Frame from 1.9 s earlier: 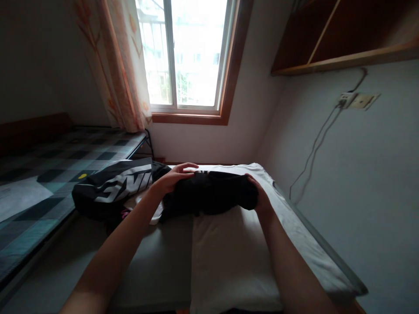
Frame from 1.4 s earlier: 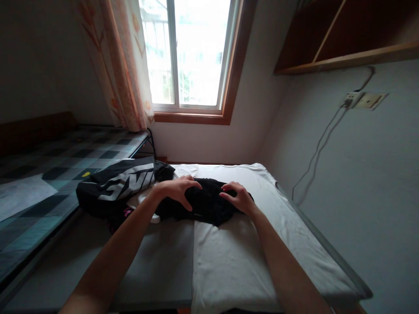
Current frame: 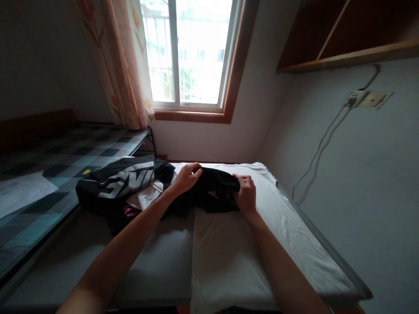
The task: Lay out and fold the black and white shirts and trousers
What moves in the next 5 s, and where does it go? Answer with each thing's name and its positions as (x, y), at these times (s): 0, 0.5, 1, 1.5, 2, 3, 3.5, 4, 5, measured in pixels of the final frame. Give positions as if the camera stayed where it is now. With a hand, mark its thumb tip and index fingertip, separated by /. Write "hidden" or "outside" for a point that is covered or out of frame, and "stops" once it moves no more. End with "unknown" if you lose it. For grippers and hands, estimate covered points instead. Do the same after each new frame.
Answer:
black T-shirt with small white LIFE print: (209, 190) (209, 199) (199, 188) (189, 177) (226, 114) (236, 208) (246, 177) (258, 223) (244, 233)
left hand: (202, 170)/(203, 174) (212, 188)/(219, 196) (200, 152)/(209, 150) (166, 113)/(167, 114) (182, 46)/(179, 59) (185, 196)/(185, 196) (202, 159)/(205, 157) (213, 151)/(217, 150) (210, 174)/(209, 175)
right hand: (234, 185)/(232, 175) (234, 184)/(231, 186) (204, 192)/(210, 192) (189, 167)/(193, 166) (321, 24)/(319, 8) (281, 229)/(276, 222) unknown

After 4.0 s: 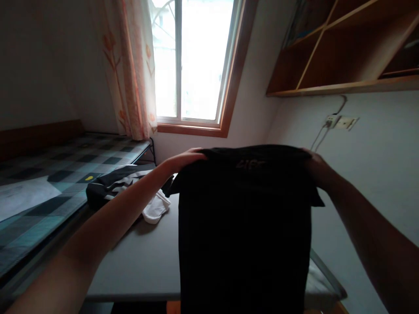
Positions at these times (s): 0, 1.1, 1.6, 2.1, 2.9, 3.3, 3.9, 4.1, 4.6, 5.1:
black T-shirt with small white LIFE print: (244, 222) (234, 239) (248, 202) (226, 219) (225, 207) (223, 210) (222, 211) (221, 207) (229, 215) (229, 214)
left hand: (207, 160)/(210, 160) (205, 181)/(205, 183) (210, 112)/(209, 116) (197, 169)/(196, 170) (210, 152)/(210, 154) (203, 164)/(200, 165) (197, 169)/(193, 170) (192, 166)/(187, 167) (188, 177)/(182, 178) (186, 177)/(183, 177)
right hand: (288, 163)/(286, 161) (267, 182)/(269, 177) (285, 135)/(287, 124) unknown

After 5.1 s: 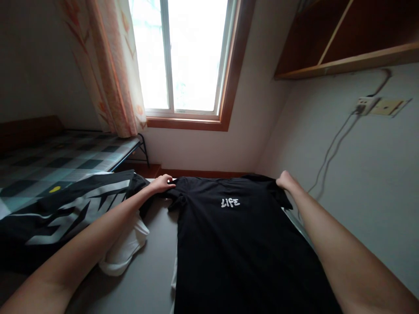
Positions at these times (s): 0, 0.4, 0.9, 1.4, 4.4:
black T-shirt with small white LIFE print: (232, 234) (229, 232) (230, 232) (235, 249) (245, 289)
left hand: (175, 187)/(172, 185) (175, 186)/(173, 185) (171, 178)/(169, 177) (179, 225)/(180, 226) outside

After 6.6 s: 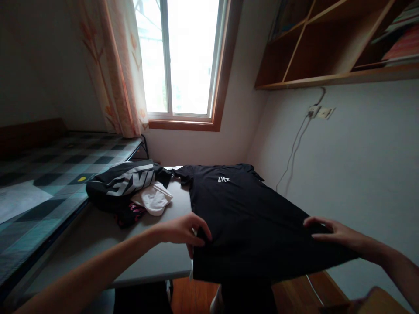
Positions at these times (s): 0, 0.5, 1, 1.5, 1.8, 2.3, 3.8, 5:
black T-shirt with small white LIFE print: (239, 216) (233, 214) (233, 214) (223, 201) (223, 199) (222, 198) (224, 208) (224, 208)
left hand: (210, 247)/(210, 240) (207, 203)/(207, 194) (190, 178)/(191, 178) (183, 172)/(177, 170) (184, 162)/(181, 164) (181, 164)/(179, 164) (195, 175)/(190, 170) (199, 180)/(199, 174)
right hand: (310, 231)/(300, 216) (273, 208)/(273, 209) (227, 190)/(225, 191) (216, 176)/(217, 180) (214, 174)/(216, 178) (213, 173)/(213, 177) (238, 175)/(242, 172) (212, 179)/(213, 174)

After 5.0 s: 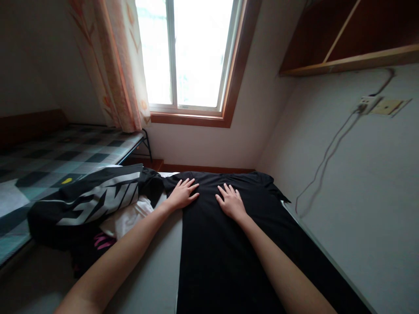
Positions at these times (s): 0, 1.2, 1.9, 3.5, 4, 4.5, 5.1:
dark shirt with large NIKE logo: (92, 201) (92, 201) (92, 201) (93, 202) (155, 202) (204, 200) (205, 200)
left hand: (199, 195)/(200, 185) (198, 194)/(199, 185) (197, 202)/(197, 192) (167, 164)/(167, 167) (217, 231)/(228, 206) (191, 229)/(202, 205) (187, 183)/(187, 182)
right hand: (216, 195)/(218, 186) (216, 194)/(218, 187) (215, 200)/(220, 192) (213, 207)/(213, 194) (219, 202)/(217, 196) unknown

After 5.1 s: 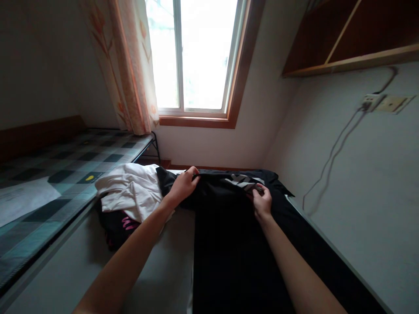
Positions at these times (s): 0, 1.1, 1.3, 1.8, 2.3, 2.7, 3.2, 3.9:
left hand: (199, 177)/(199, 176) (202, 192)/(206, 191) (201, 181)/(203, 182) (195, 181)/(199, 177) (212, 209)/(217, 187) (201, 200)/(210, 190) (195, 170)/(196, 170) (195, 168)/(196, 169)
right hand: (251, 188)/(255, 183) (233, 200)/(234, 186) (234, 198)/(233, 186) (231, 195)/(234, 194) (243, 190)/(240, 187) (243, 190)/(240, 188) (254, 188)/(252, 186) (239, 190)/(241, 184)

